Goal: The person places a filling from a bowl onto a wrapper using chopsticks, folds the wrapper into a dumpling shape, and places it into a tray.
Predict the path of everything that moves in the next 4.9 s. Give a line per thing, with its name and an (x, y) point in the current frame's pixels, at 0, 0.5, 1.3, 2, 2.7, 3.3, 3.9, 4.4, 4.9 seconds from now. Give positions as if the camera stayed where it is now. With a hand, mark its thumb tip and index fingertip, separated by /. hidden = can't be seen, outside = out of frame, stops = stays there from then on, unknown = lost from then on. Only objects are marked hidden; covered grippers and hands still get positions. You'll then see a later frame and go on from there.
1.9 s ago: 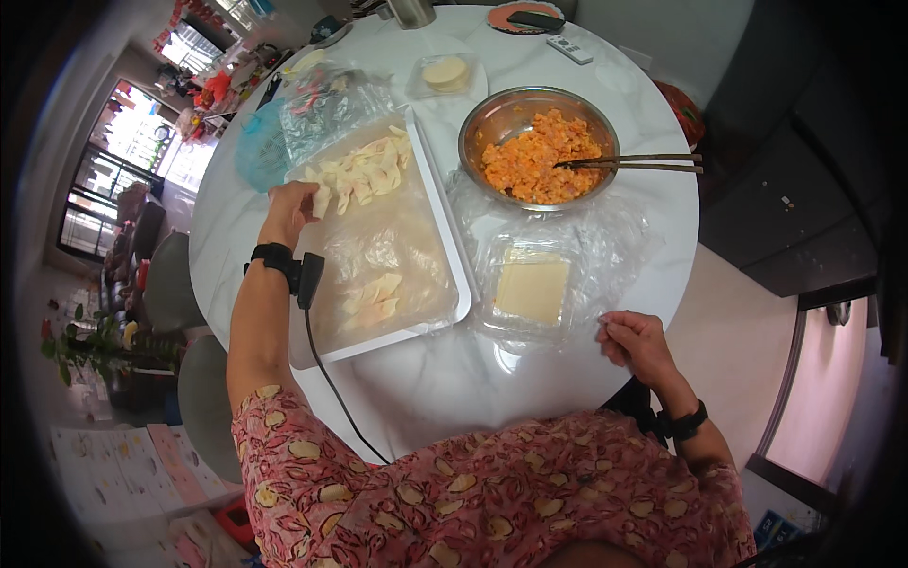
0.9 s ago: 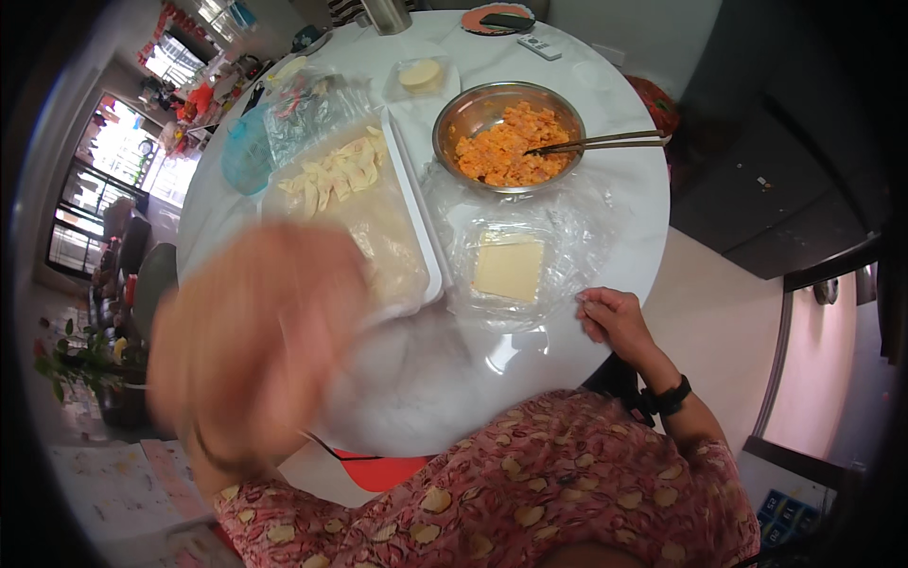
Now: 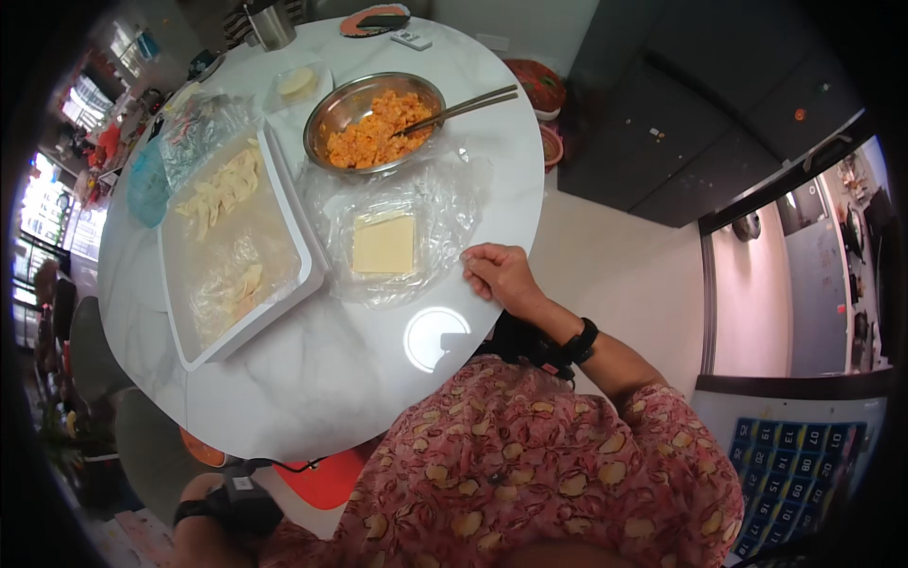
square dumpling wrapper: (383, 244) (383, 244) (384, 232) (390, 197) (388, 167) stops
pair of wooden chopsticks: (457, 109) (457, 109) (457, 109) (457, 109) (457, 77) (474, 87) (474, 106) (479, 94) (477, 99)
left hand: (397, 534)/(362, 513) (413, 301)/(414, 291) (389, 283)/(394, 275) (380, 200)/(399, 190) (377, 173)/(394, 167) stops
right hand: (470, 261)/(462, 260) (410, 261)/(402, 250) (399, 230)/(401, 231) (506, 125)/(504, 133) (452, 59)/(454, 75) (474, 70)/(471, 80) (494, 87)/(486, 98) (486, 76)/(481, 85) (478, 85)/(475, 93)

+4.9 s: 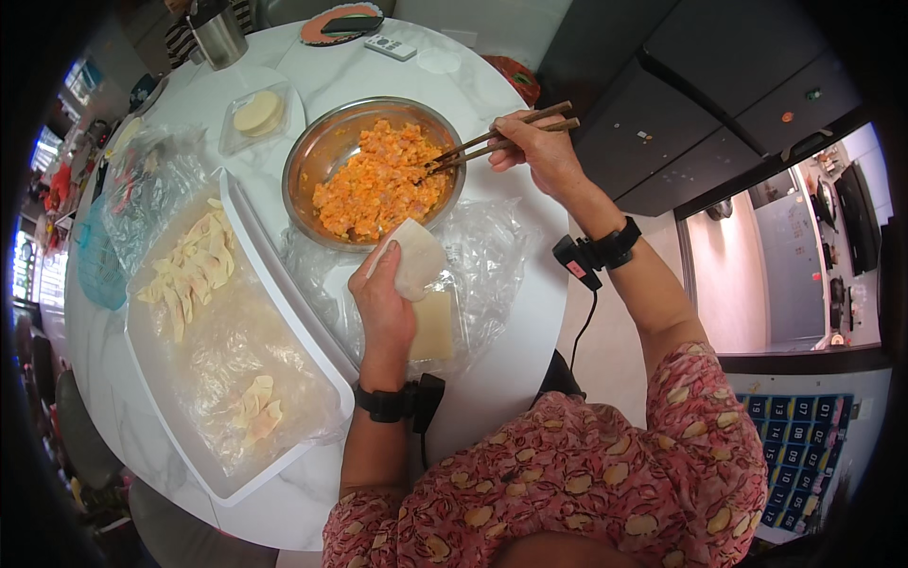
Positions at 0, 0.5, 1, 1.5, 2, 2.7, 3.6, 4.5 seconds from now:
square dumpling wrapper: (413, 257) (412, 263) (402, 256) (398, 256) (396, 253) (393, 255) (516, 313) (510, 336)
pair of wooden chopsticks: (498, 139) (505, 144) (510, 138) (502, 195) (514, 204) (523, 167) (493, 154) (493, 154)
dollop of orange filling: hidden hidden (401, 147) (391, 248) (396, 244) (390, 251) (513, 306) hidden
left hand: (391, 247)/(404, 228) (383, 248)/(398, 232) (358, 247)/(384, 224) (351, 240)/(379, 210) (349, 243)/(383, 211) (336, 250)/(382, 210) (462, 283)/(518, 263) (505, 322)/(513, 296)
right hand: (497, 121)/(492, 129) (528, 123)/(515, 132) (551, 116)/(530, 126) (546, 158)/(524, 168) (559, 166)/(540, 181) (571, 139)/(548, 151) (536, 279)/(529, 274) (545, 354)/(540, 352)

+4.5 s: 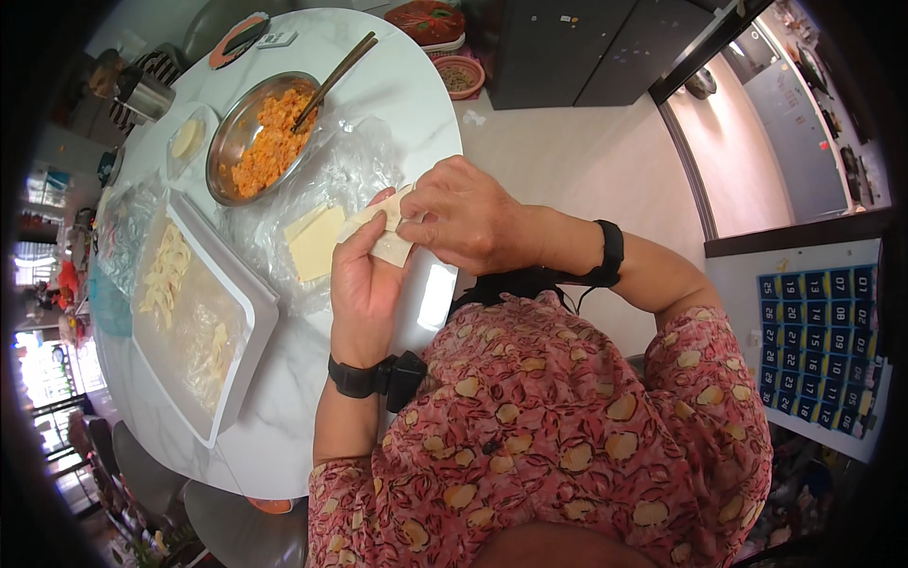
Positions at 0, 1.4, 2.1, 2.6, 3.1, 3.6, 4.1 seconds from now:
square dumpling wrapper: (386, 227) (379, 234) (372, 247) (370, 249) (377, 238) (383, 247) (394, 253)
left hand: (375, 215)/(389, 190) (370, 234)/(379, 213) (383, 241)/(382, 218) (387, 242)/(387, 221) (389, 248)/(381, 220) (361, 238)/(371, 226) (379, 241)/(384, 231)
right hand: (435, 238)/(417, 233) (423, 257)/(411, 244) (421, 243)/(430, 240) (416, 250)/(410, 234) (419, 238)/(425, 240) (410, 203)/(418, 228) (396, 236)/(389, 235)

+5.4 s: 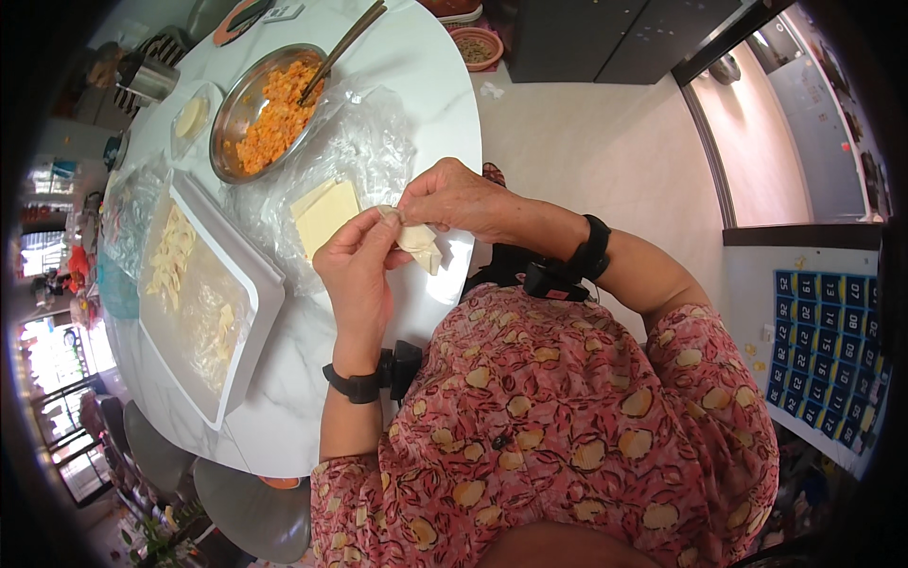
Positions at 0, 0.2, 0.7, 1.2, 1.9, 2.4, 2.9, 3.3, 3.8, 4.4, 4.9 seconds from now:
square dumpling wrapper: (410, 237) (404, 241) (414, 233) (410, 238) (384, 229) (384, 227) (393, 239) (363, 256) (116, 349) (168, 309) (159, 306)
left hand: (386, 217)/(392, 206) (377, 213)/(384, 212) (370, 220)/(381, 213) (396, 239)/(401, 232) (371, 230)/(374, 221) (356, 225)/(371, 209) (370, 231)/(373, 225) (338, 249)/(344, 238) (110, 331)/(115, 329) (168, 297)/(167, 297) (129, 317)/(129, 314)
right hand: (404, 217)/(403, 228) (399, 224)/(403, 234) (407, 214)/(410, 222) (393, 218)/(402, 226) (397, 206)/(412, 223) (405, 236)/(420, 243) (407, 248)/(412, 246) (378, 269)/(392, 268) (425, 237)/(417, 236) (443, 235)/(434, 237) (441, 238)/(433, 240)

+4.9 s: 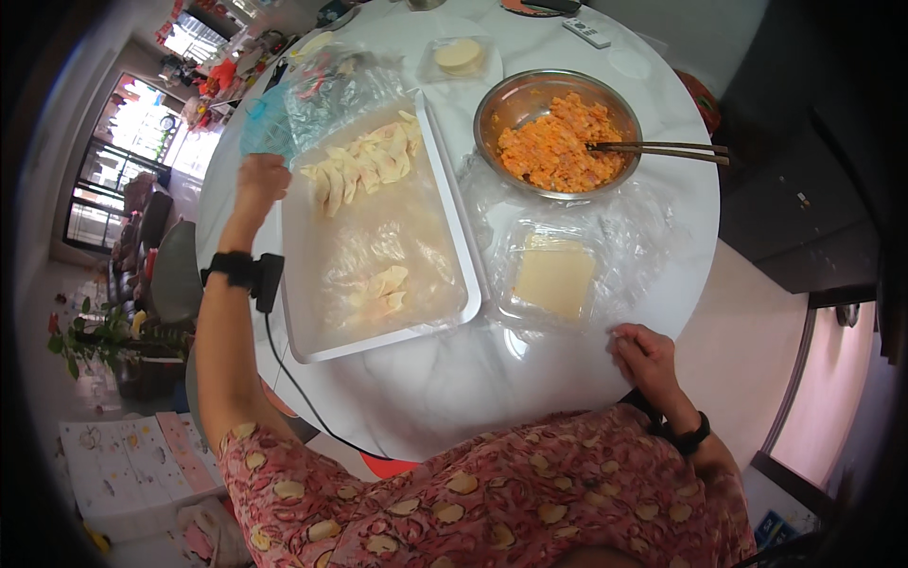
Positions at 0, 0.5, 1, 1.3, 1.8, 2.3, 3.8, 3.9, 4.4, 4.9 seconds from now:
square dumpling wrapper: (553, 280) (553, 280) (553, 280) (553, 280) (553, 280) (547, 265) (561, 256) (573, 255) (575, 251) (586, 212)
left hand: (286, 172)/(285, 167) (534, 368)/(536, 351) (552, 339)/(553, 326) (554, 338)/(556, 327) (556, 339)/(559, 331) (536, 306)/(541, 293) (535, 282)/(542, 288) (534, 278)/(542, 281) (519, 224)/(558, 206) (574, 207)/(588, 199)
right hand: (621, 342)/(612, 336) (622, 294)/(617, 284) (560, 294)/(559, 280) (559, 285)/(565, 278) (558, 284)/(559, 280) (554, 257)/(558, 258) (566, 253)/(563, 256) (571, 243)/(567, 246) (677, 188)/(671, 201) (662, 117)/(654, 119)

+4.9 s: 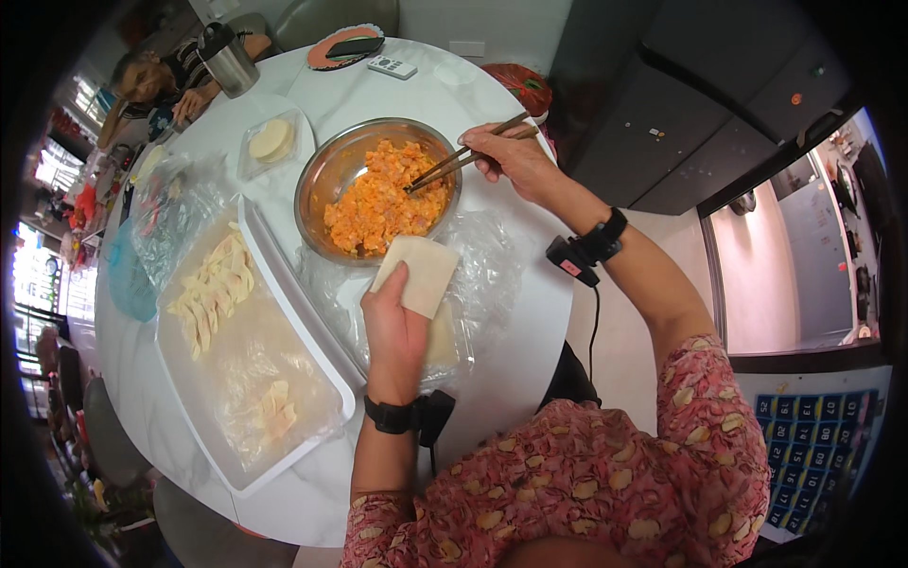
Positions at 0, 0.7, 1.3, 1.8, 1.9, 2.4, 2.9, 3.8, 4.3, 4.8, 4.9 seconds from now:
square dumpling wrapper: (418, 274) (414, 273) (416, 270) (416, 269) (419, 266) (417, 265) (416, 267) (397, 264) stops
pair of wooden chopsticks: (471, 152) (452, 128) (419, 159) (451, 146) (449, 148) (454, 153) (460, 150) (482, 213) (486, 210) stops
left hand: (410, 267)/(423, 251) (404, 269)/(413, 254) (407, 268)/(415, 254) (408, 267)/(416, 255) (409, 268)/(417, 255) (408, 267)/(416, 253) (409, 267)/(418, 252) (359, 263)/(387, 233) (358, 263)/(385, 233) unknown
right hand: (472, 133)/(466, 137) (461, 110)/(456, 118) (430, 140)/(422, 143) (462, 123)/(456, 129) (458, 124)/(452, 132) (477, 124)/(469, 136) (474, 122)/(469, 136) (530, 167)/(518, 181) (535, 167)/(529, 180) stops

